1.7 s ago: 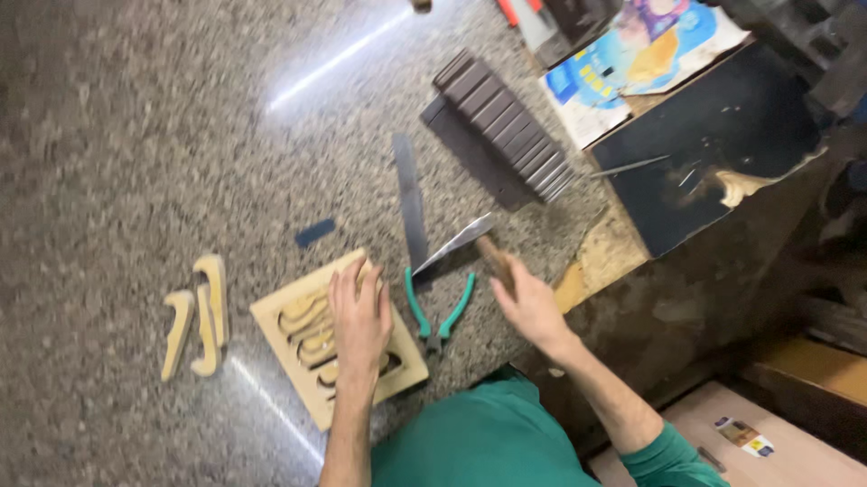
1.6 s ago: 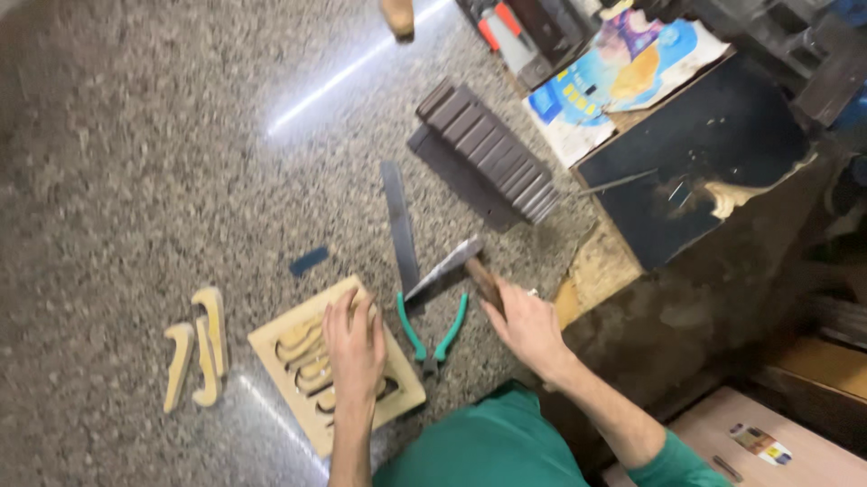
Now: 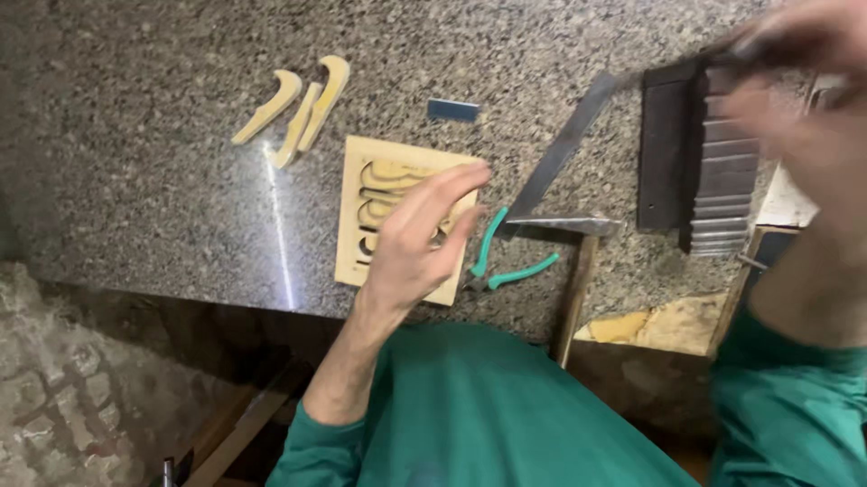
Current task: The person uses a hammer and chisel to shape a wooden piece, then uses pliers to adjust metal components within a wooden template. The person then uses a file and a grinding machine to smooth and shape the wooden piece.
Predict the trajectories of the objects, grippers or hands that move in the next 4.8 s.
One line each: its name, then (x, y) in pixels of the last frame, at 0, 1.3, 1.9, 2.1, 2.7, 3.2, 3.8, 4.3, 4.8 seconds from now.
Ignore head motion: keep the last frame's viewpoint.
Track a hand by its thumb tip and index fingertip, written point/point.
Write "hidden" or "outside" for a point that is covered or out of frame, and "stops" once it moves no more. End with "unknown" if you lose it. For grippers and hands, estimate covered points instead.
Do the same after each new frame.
wooden-handled hammer: (583, 264) (577, 405) (481, 344) (552, 360) (579, 374) (606, 325) (556, 288) (387, 256) (506, 283)
wooden template board with metal blades: (404, 219) (404, 219) (404, 219) (404, 219) (425, 238) (437, 233) (452, 234) (425, 234) (444, 240)
dark metal chisel bar: (684, 66) (465, 243) (462, 241) (460, 231) (472, 99) stops
left hand: (476, 212)/(478, 177) (457, 266)/(457, 251) (452, 264)/(451, 248) (450, 259)/(451, 242) (433, 201)/(440, 181) (381, 251)/(367, 222) (368, 250)/(371, 226) (336, 254)/(316, 226) (356, 255)/(341, 224)
right hand: (713, 92)/(719, 56) (537, 441)/(589, 428) (486, 393)/(507, 348) (536, 408)/(574, 354) (548, 413)/(594, 358) (560, 299)/(555, 321) (494, 251)/(493, 263) (345, 243)/(356, 249) (459, 271)/(466, 272)

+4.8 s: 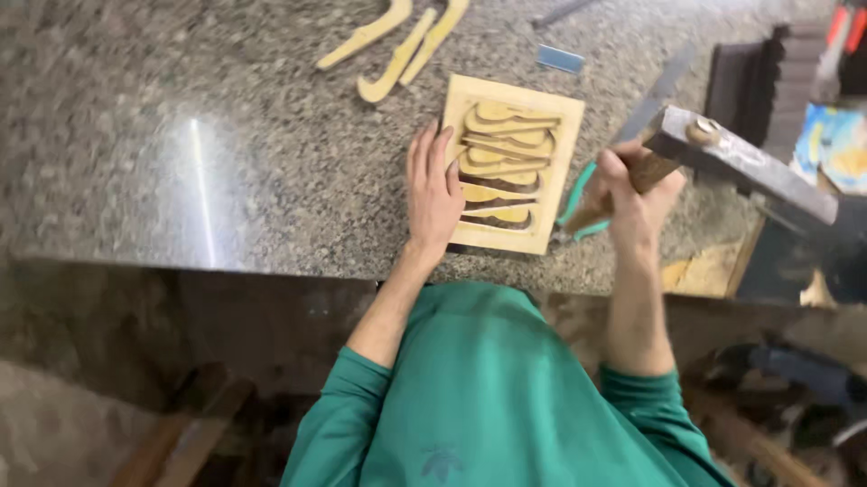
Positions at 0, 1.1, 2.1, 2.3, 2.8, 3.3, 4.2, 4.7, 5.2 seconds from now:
wooden-handled hammer: (657, 165) (632, 244) (644, 241) (643, 247) (639, 231) stops
wooden template board with metal blades: (505, 165) (448, 125) (441, 190) (508, 203) (478, 156) (484, 150) (482, 149) (482, 139) (481, 131)
green-handled pliers: (580, 214) (580, 214) (580, 214) (580, 214) (580, 214) (586, 191) (616, 191) (572, 132) (562, 131)
left hand: (453, 166)/(446, 129) (508, 163)/(495, 74) (514, 200)/(463, 122) (520, 199)/(479, 107) (494, 170)/(471, 87) (461, 126)/(464, 96) (461, 117)/(463, 95) (460, 109)/(465, 86) (461, 105)/(466, 79)
right hand: (605, 159)/(608, 161) (618, 239)/(632, 244) (628, 243)/(647, 242) (629, 247)/(651, 247) (604, 126)/(617, 125) (600, 150)/(619, 146) (611, 158)/(639, 143) (625, 98)/(606, 73) (623, 107)/(602, 69)

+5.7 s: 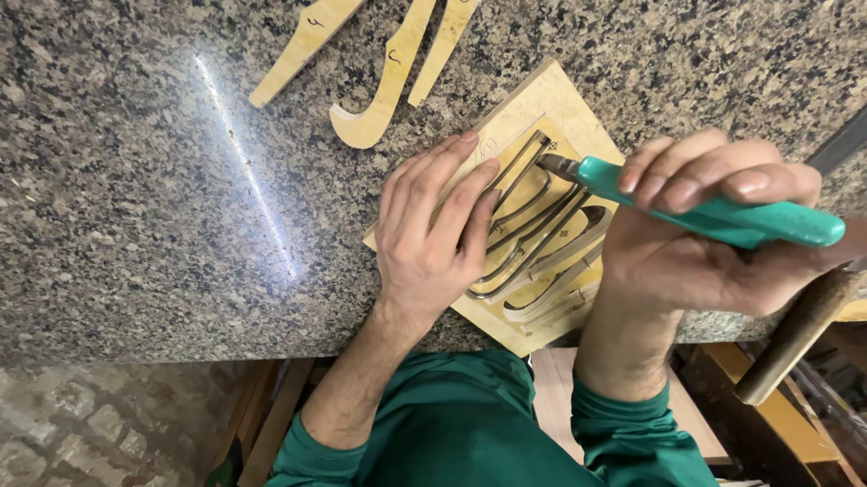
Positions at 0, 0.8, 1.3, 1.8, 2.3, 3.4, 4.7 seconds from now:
wooden template board with metal blades: (528, 214) (530, 218) (534, 214) (530, 215) (530, 212) (522, 203) (516, 195)
green-handled pliers: (677, 200) (677, 177) (732, 183) (708, 169) (666, 179) (676, 159) (664, 160)
left hand: (487, 194)/(490, 161) (485, 194)/(493, 164) (486, 192)/(493, 164) (487, 193)/(490, 163) (486, 190)/(490, 162) (480, 182)/(484, 152) (476, 179)/(479, 148)
right hand: (838, 252)/(731, 197) (866, 186)/(767, 146) outside/(863, 140) outside (818, 208)/(762, 141) (839, 169)/(821, 80) (801, 171)/(739, 117)

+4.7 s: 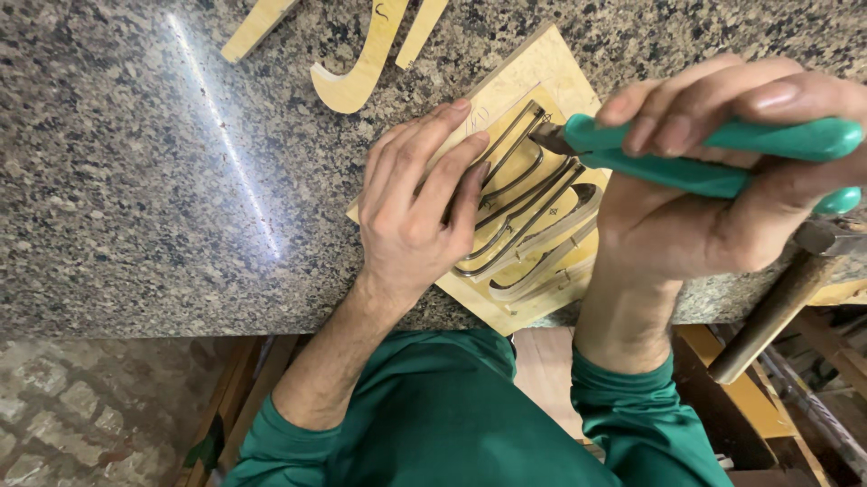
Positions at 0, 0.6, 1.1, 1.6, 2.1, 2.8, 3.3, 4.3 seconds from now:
wooden template board with metal blades: (515, 187) (510, 182) (521, 191) (534, 209) (540, 205) (538, 193) stops
green-handled pliers: (671, 153) (655, 145) (679, 158) (741, 149) (737, 231) (721, 164) (701, 134) (698, 173)
left hand: (473, 167)/(478, 135) (464, 167)/(473, 131) (472, 173)/(481, 140) (479, 178)/(487, 147) (485, 175)/(493, 144) (485, 171)/(495, 135) stops
right hand: (822, 175)/(761, 114) (819, 163)/(724, 135) (858, 154)/(699, 152) outside outside/(864, 202) outside/(863, 95) outside/(806, 64) (833, 200)/(671, 174)

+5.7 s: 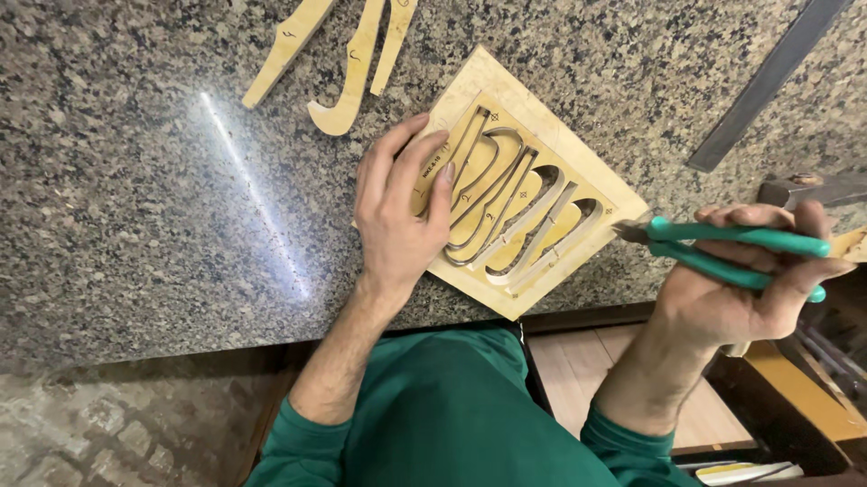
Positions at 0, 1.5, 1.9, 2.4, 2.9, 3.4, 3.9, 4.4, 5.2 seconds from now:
wooden-handled hammer: (775, 210) (775, 210) (775, 210) (770, 207) outside (851, 107) outside (727, 214) (628, 213)
wooden template board with metal blades: (501, 187) (481, 190) (478, 204) (492, 200) (521, 194) (515, 201) (525, 211) (538, 194) (520, 191)
green-handled pliers: (711, 248) (719, 121) (725, 130) stops
left hand: (444, 171)/(438, 137) (472, 181)/(461, 152) (459, 181)/(469, 138) (465, 180)/(475, 135) (475, 174)/(460, 138) (482, 169)/(468, 135) (518, 169)/(500, 124) (553, 190)/(536, 114) (545, 189)/(525, 115)
right hand: (840, 271)/(794, 224) (759, 37)/outside (848, 125)/(851, 98) (749, 204)/(793, 178) outside (766, 85)/(756, 114) (783, 283)/(803, 239) (702, 229)/(744, 197) (620, 236)/(643, 218)

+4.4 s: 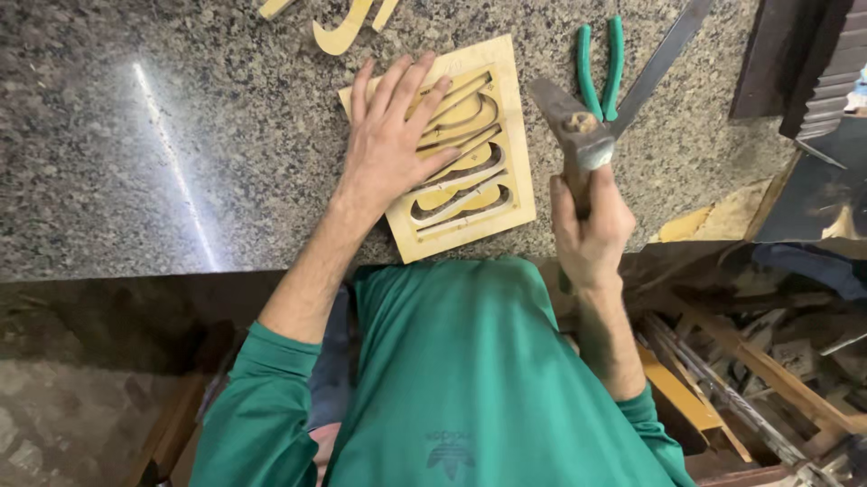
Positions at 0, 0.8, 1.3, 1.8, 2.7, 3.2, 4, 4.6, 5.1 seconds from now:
wooden-handled hammer: (583, 169) (513, 170) (650, 235) (670, 195) (646, 197) (641, 193) (662, 210) (829, 200) (844, 272)
wooden template board with metal blades: (444, 152) (434, 145) (443, 150) (422, 156) (378, 156) (381, 155) (401, 125) (413, 104) (427, 119)
left hand: (458, 152)/(446, 75) (451, 150)/(437, 73) (453, 154)/(431, 70) (439, 160)/(425, 77) (418, 143)/(407, 110) (386, 166)/(365, 131) (408, 121)/(386, 72) (381, 137)/(374, 107) (330, 127)/(314, 102)
right hand: (566, 184)/(594, 155) (508, 191)/(526, 176) (633, 230)/(667, 208) (651, 197)/(677, 175) (623, 189)/(647, 166) (625, 203)/(650, 177) (650, 223)/(676, 207) (799, 200)/(833, 198) (809, 185)/(819, 177)

